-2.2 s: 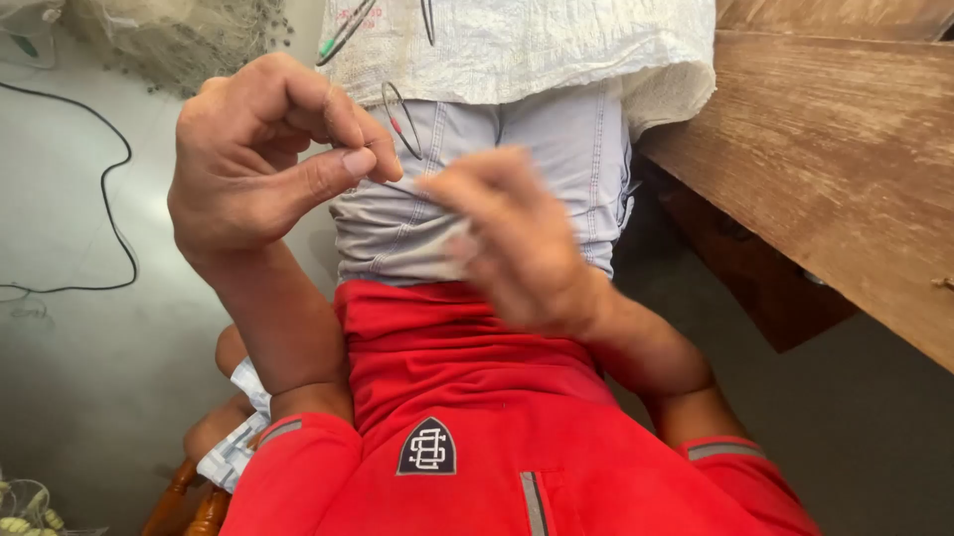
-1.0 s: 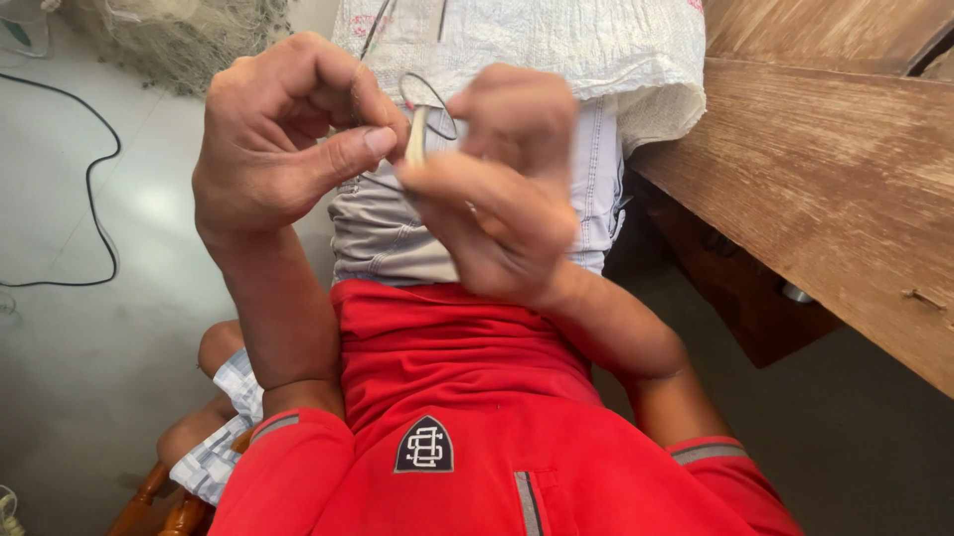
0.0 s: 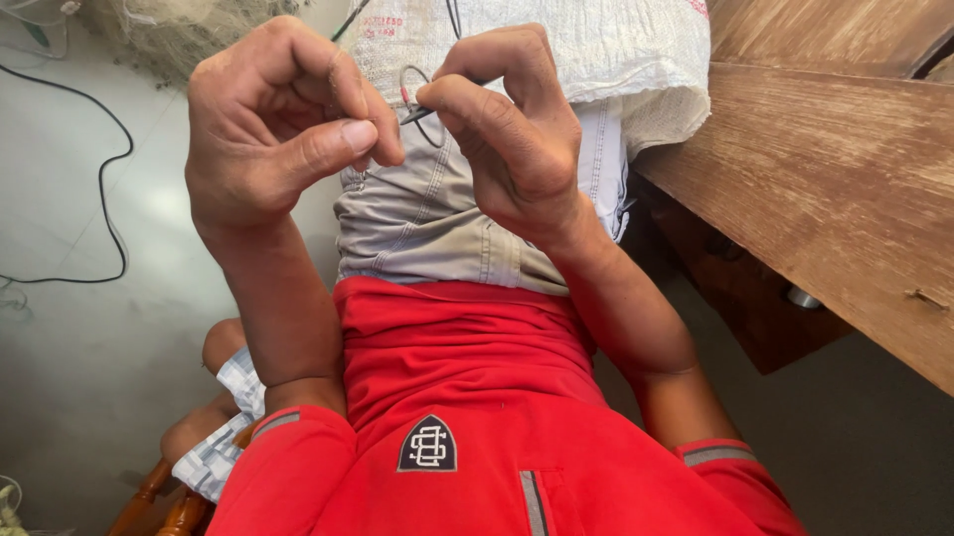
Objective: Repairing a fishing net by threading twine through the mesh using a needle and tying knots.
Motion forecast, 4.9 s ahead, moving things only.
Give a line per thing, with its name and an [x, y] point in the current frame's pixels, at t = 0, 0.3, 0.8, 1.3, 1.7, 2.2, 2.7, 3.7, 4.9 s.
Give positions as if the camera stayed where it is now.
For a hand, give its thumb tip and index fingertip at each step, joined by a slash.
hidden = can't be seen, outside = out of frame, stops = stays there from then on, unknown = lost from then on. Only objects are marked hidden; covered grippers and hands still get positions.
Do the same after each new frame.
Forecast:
black netting needle: [420, 113] [415, 117] [410, 138] [609, 155] [467, 113] [471, 164] [501, 185] [450, 283] [667, 246]
thin metal net ring with red tag: [422, 106] [405, 109] [414, 98] [416, 96] [398, 89] [413, 110] [414, 115] [412, 113] [421, 115]
left hand: [378, 127]/[348, 102] [377, 131]/[347, 107] [393, 125]/[372, 111] [391, 118]/[370, 103] [364, 112]/[335, 104] [395, 135]/[364, 111] [418, 144]/[365, 121] [419, 141]/[367, 117] [422, 138]/[355, 139]
right hand: [446, 96]/[425, 86] [442, 100]/[422, 90] [436, 140]/[429, 103] [622, 165]/[609, 137] [425, 117]/[422, 89] [438, 168]/[437, 168] [468, 186]/[456, 187] [443, 281]/[421, 271] [610, 272]/[588, 267]

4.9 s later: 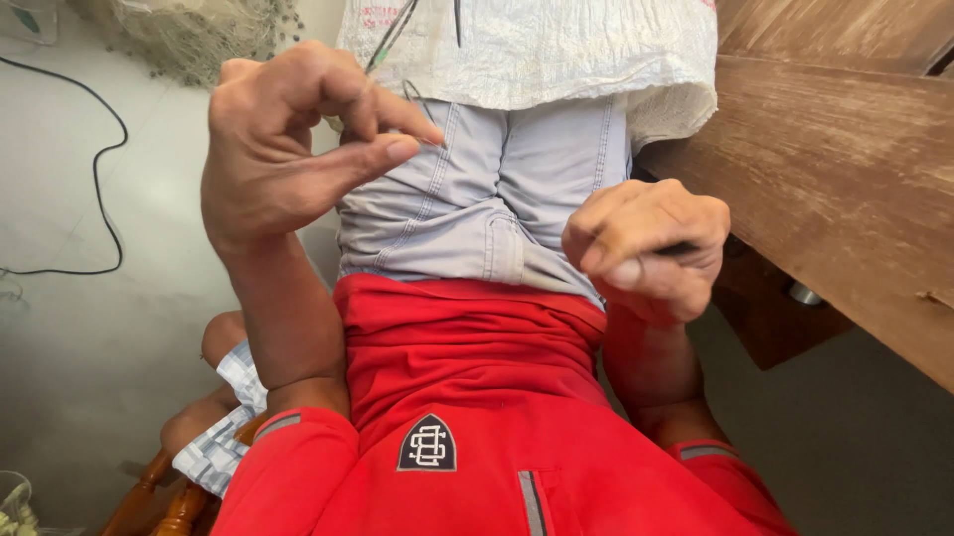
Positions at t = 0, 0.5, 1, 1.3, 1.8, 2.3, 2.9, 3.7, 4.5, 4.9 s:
black netting needle: [674, 249] [624, 119] [546, 60] [433, 44] [420, 98] hidden hidden hidden [494, 80] [592, 108]
thin metal net ring with red tag: [423, 113] [365, 10] [426, 84] [433, 99] [453, 115] [463, 98] [474, 79] [455, 65] [467, 91] [447, 78]
left hand: [424, 136]/[356, 138] [322, 47]/[268, 48] [358, 93]/[327, 82] [361, 108]/[336, 99] [379, 123]/[369, 101] [393, 102]/[388, 91] [413, 101]/[391, 89] [404, 79]/[375, 74] [427, 91]/[397, 80] [407, 63]/[388, 55]
right hand: [616, 275]/[592, 269] [642, 132]/[580, 93] [531, 60]/[546, 31] [484, 19]/[468, 49] [451, 48]/[438, 70] [359, 209]/[393, 194] [268, 441]/[234, 442] [297, 402]/[254, 400] [497, 85]/[498, 65] [591, 130]/[575, 105]

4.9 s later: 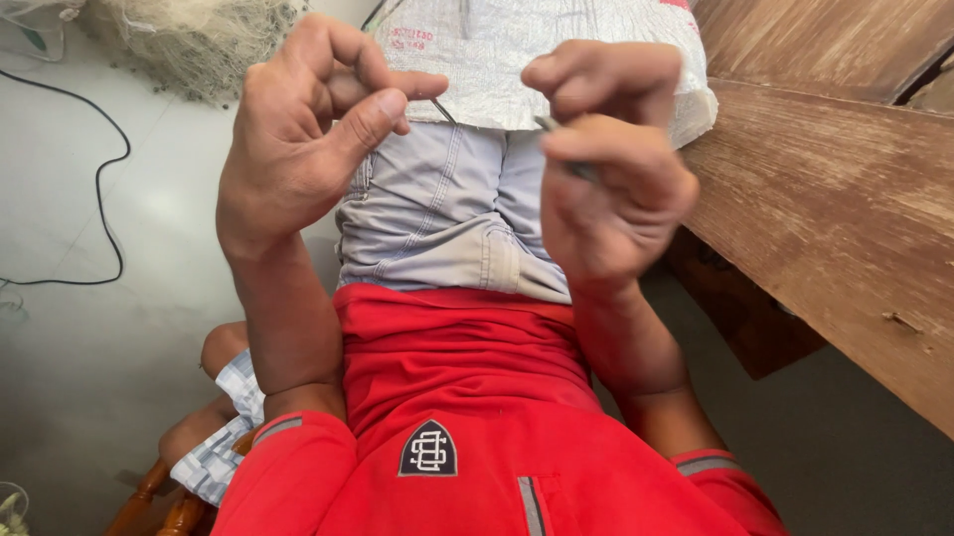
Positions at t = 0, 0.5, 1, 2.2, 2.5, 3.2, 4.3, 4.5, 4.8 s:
black netting needle: [569, 149] [527, 153] [540, 217] [619, 158] [629, 139] [634, 93] [641, 76] [666, 93] [689, 133]
thin metal net ring with red tag: [440, 107] [433, 85] [442, 111] [428, 120] [420, 116] [415, 120] [404, 123] stops
left hand: [402, 94]/[384, 87] [392, 74]/[405, 67] [358, 91]/[362, 90] [358, 102]/[371, 112] [354, 98]/[366, 108] [349, 99]/[366, 106] [345, 97]/[361, 109] [349, 94]/[365, 110] [351, 95]/[368, 111]
right hand: [570, 170]/[554, 146] [485, 152]/[489, 129] [501, 210]/[489, 209] [587, 159]/[579, 153] [593, 136]/[584, 135] [596, 87]/[585, 89] [597, 65]/[590, 74] [624, 93]/[619, 97] [640, 138]/[637, 142]

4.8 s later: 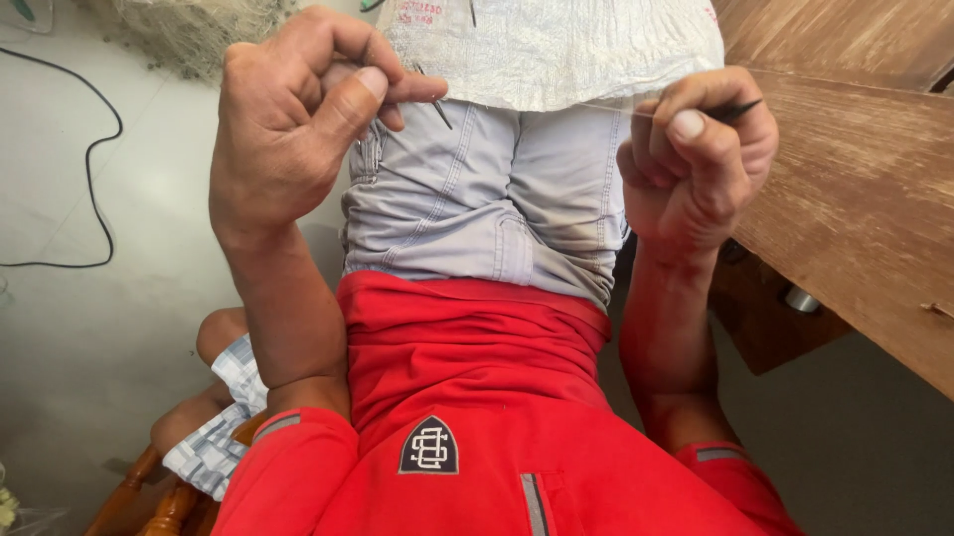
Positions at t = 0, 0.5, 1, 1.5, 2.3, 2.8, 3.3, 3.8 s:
black netting needle: [730, 112] [565, 212] [535, 208] [521, 221] [524, 215] [509, 223] [383, 338] outside
thin metal net ring with red tag: [434, 97] [428, 78] [420, 89] [410, 86] [353, 91] [329, 66] [406, 76] [314, 46]
left hand: [376, 61]/[393, 79] [362, 59]/[371, 68] [361, 55]/[345, 64] [334, 62]/[319, 86] [316, 62]/[273, 53] [296, 68]/[245, 50] [424, 113]/[344, 105] [303, 32]/[249, 34]
right hand: [677, 117]/[673, 121] [536, 205]/[529, 203] [498, 196]/[487, 197] [479, 209]/[470, 206] [485, 205]/[472, 200] [468, 216]/[456, 210] [382, 301]/[374, 304] outside

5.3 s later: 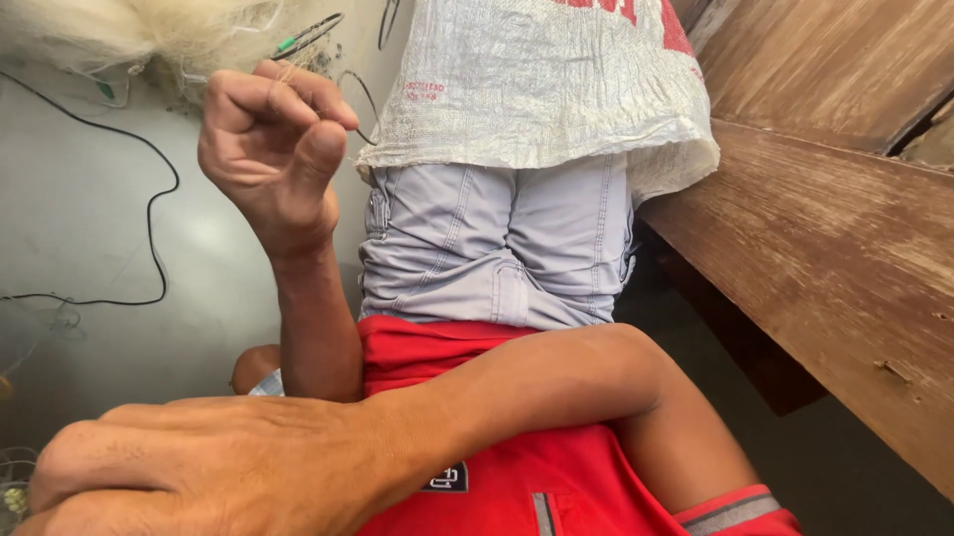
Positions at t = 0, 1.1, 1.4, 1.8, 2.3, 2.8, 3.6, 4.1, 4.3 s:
black netting needle: hidden [385, 89] [386, 86] [386, 101] [525, 49] [409, 67] [428, 60] [406, 68] [470, 20]
thin metal net ring with red tag: [358, 107] [367, 95] [377, 91] [383, 83] [391, 73] [384, 84] [389, 85] [396, 105] [396, 78]
left hand: [332, 124]/[300, 120] [338, 88]/[310, 95] [351, 85]/[317, 90] [382, 80]/[353, 80] [372, 54]/[335, 71] [363, 66]/[331, 79] [384, 69]/[353, 76] [395, 71]/[363, 74] [389, 68]/[359, 69]
right hand: outside [401, 77]/[395, 67] [401, 83]/[401, 64] [384, 108]/[368, 63] [525, 60]/[518, 35] [417, 69]/[401, 57] [418, 67]/[450, 49] [398, 84]/[379, 39] [496, 33]/[496, 9]

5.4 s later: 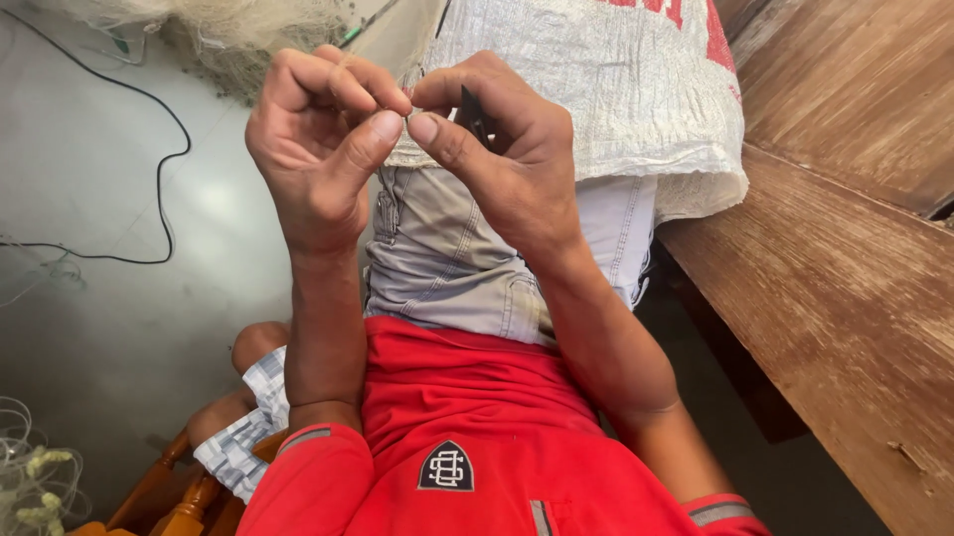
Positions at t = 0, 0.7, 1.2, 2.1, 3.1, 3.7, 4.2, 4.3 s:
black netting needle: [473, 116] [482, 91] [505, 118] [500, 125] [515, 106] [540, 121] [557, 132] [557, 133]
thin metal net ring with red tag: [413, 98] [434, 55] [454, 86] hidden [462, 104] [454, 105] stops
left hand: [395, 115]/[355, 111] [354, 104]/[346, 99] [356, 65]/[394, 49] [417, 88]/[427, 87] [388, 61]/[412, 68] [376, 42]/[396, 70] [361, 45]/[372, 83] [383, 56]/[377, 79]
right hand: [412, 117]/[413, 111] [433, 95]/[437, 104] [450, 116]/[454, 121] [443, 120]/[443, 123] [483, 98]/[495, 70] [514, 105]/[519, 108] [523, 109]/[525, 116] [523, 111]/[526, 118]

